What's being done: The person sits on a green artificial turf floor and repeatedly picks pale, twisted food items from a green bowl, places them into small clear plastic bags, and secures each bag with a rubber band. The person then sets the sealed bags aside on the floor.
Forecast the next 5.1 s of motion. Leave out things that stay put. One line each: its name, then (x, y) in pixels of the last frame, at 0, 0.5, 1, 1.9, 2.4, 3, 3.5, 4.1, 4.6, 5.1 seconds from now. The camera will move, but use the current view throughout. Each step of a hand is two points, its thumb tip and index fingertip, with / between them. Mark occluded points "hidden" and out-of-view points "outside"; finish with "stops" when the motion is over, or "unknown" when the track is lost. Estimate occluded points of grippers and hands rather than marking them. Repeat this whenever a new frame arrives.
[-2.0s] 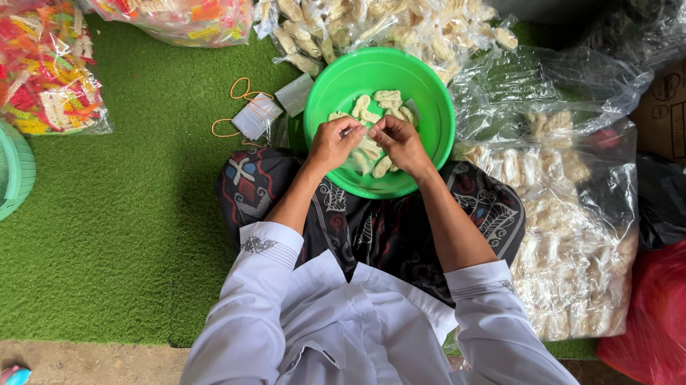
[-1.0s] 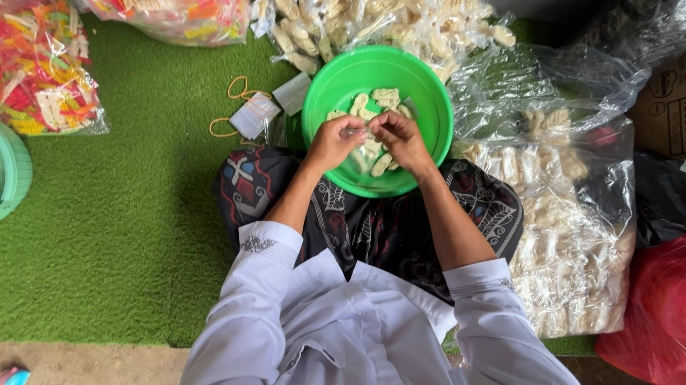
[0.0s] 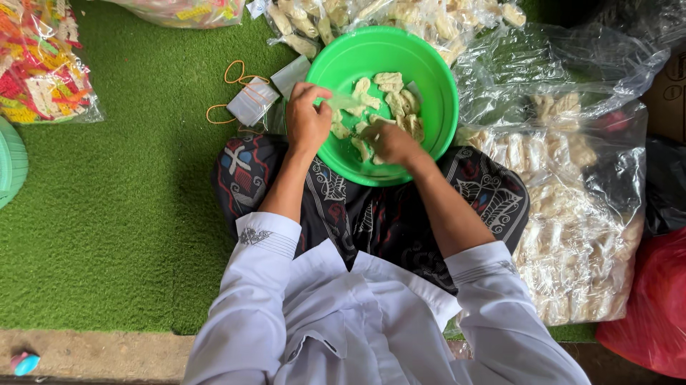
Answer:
small clear plastic bag: (343, 103) (351, 107) (363, 120) (371, 124) (375, 122) (375, 126) (374, 129) (386, 120) (377, 151) (355, 132)
pale twisted food piece: (362, 149) (364, 133) (380, 127) (375, 137) (376, 134) (379, 137) (385, 138) (434, 118) (419, 151) (386, 134)
left hand: (325, 101)/(328, 96) (331, 104)/(337, 95) (360, 127)/(364, 113) (371, 134)/(375, 123) (374, 134)/(378, 141) (372, 135)/(373, 143) (362, 126)/(360, 123) (378, 114)/(378, 107) (371, 145)/(372, 137) (343, 112)/(348, 114)
right hand: (369, 138)/(362, 131) (365, 148)/(363, 133) (371, 120)/(369, 107) (368, 129)/(368, 126) (382, 110)/(387, 112) (379, 112)/(375, 110) (378, 118)/(379, 120) (376, 129)/(368, 119) (372, 134)/(365, 131) (365, 118)/(364, 106)

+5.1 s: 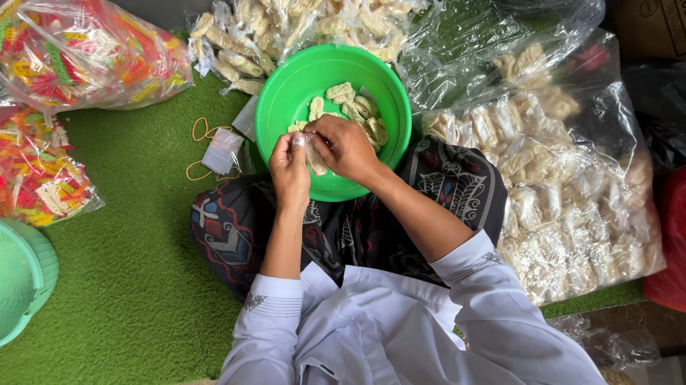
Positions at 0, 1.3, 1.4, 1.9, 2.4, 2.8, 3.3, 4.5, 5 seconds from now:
small clear plastic bag: (312, 153) (317, 143) (317, 143) (315, 147) (326, 150) hidden hidden hidden hidden
pale twisted food piece: (316, 159) (326, 145) (326, 145) (321, 150) (327, 153) hidden hidden hidden hidden
small clear plastic bag: hidden hidden hidden hidden hidden hidden (270, 130) (318, 151) (321, 147)
left hand: (298, 135)/(305, 135) (307, 141)/(306, 143) (308, 141)/(306, 143) (297, 140)/(304, 140) (300, 148)/(293, 137) (251, 167)/(252, 165) (261, 126)/(262, 129) (303, 136)/(302, 138) (299, 149)/(295, 133)
right hand: (311, 139)/(305, 129) (308, 149)/(310, 139) (308, 148)/(310, 138) (307, 158)/(305, 150) (335, 144)/(333, 141) (383, 67)/(384, 61) (335, 105)/(333, 95) (320, 126)/(329, 134) (323, 126)/(331, 132)

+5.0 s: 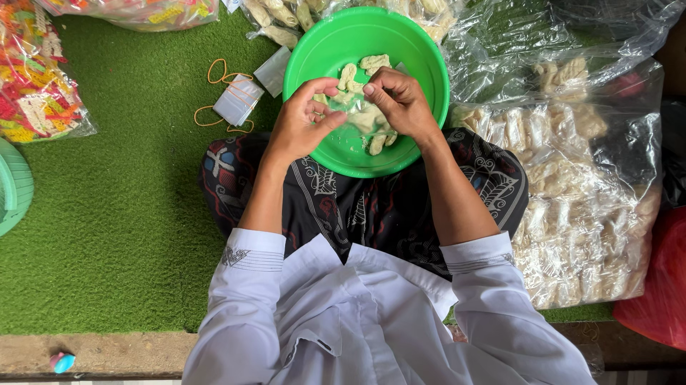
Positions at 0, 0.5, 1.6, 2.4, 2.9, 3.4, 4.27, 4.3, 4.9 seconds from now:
small clear plastic bag: (359, 112) (336, 107) (319, 81) (324, 82) (325, 89) (326, 94) (351, 117) stops
pale twisted food piece: (377, 142) (377, 142) hidden hidden (361, 136) (348, 153) (351, 103) stops
left hand: (336, 110)/(335, 91) (323, 95)/(315, 100) (298, 95)/(302, 84) (304, 100)/(304, 91) (307, 101)/(307, 91) (312, 104)/(311, 94) (349, 121)/(347, 104) stops
right hand: (366, 90)/(371, 99) (382, 138)/(373, 134) (385, 157)/(381, 159) (371, 176)/(353, 161) (374, 142)/(361, 131) (343, 156)/(355, 154) (351, 117)/(354, 103) (351, 118)/(354, 104) (353, 115)/(356, 110)

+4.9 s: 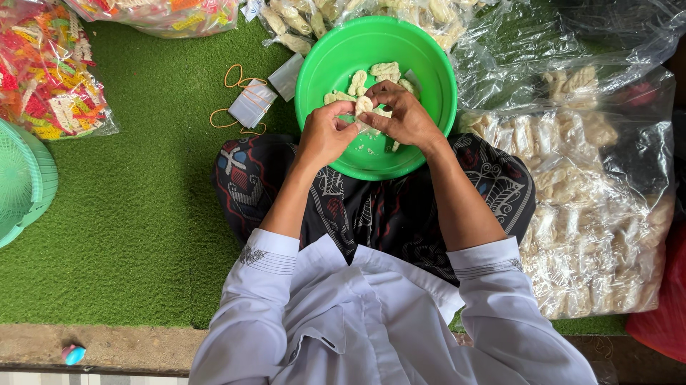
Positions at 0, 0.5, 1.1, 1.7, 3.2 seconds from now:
small clear plastic bag: (362, 122) (361, 112) (371, 128) (362, 128) (405, 150)
pale twisted food piece: (363, 108) (366, 122) (370, 157) (358, 150) (414, 149)
left hand: (359, 125)/(360, 107) (360, 120)/(350, 89) (382, 136)/(393, 135) (350, 100)/(355, 130) (391, 159)/(391, 150)
right hand: (362, 120)/(365, 114) (363, 119)/(357, 114) (384, 81)/(381, 91) (387, 89)/(391, 74) (390, 134)/(387, 133)

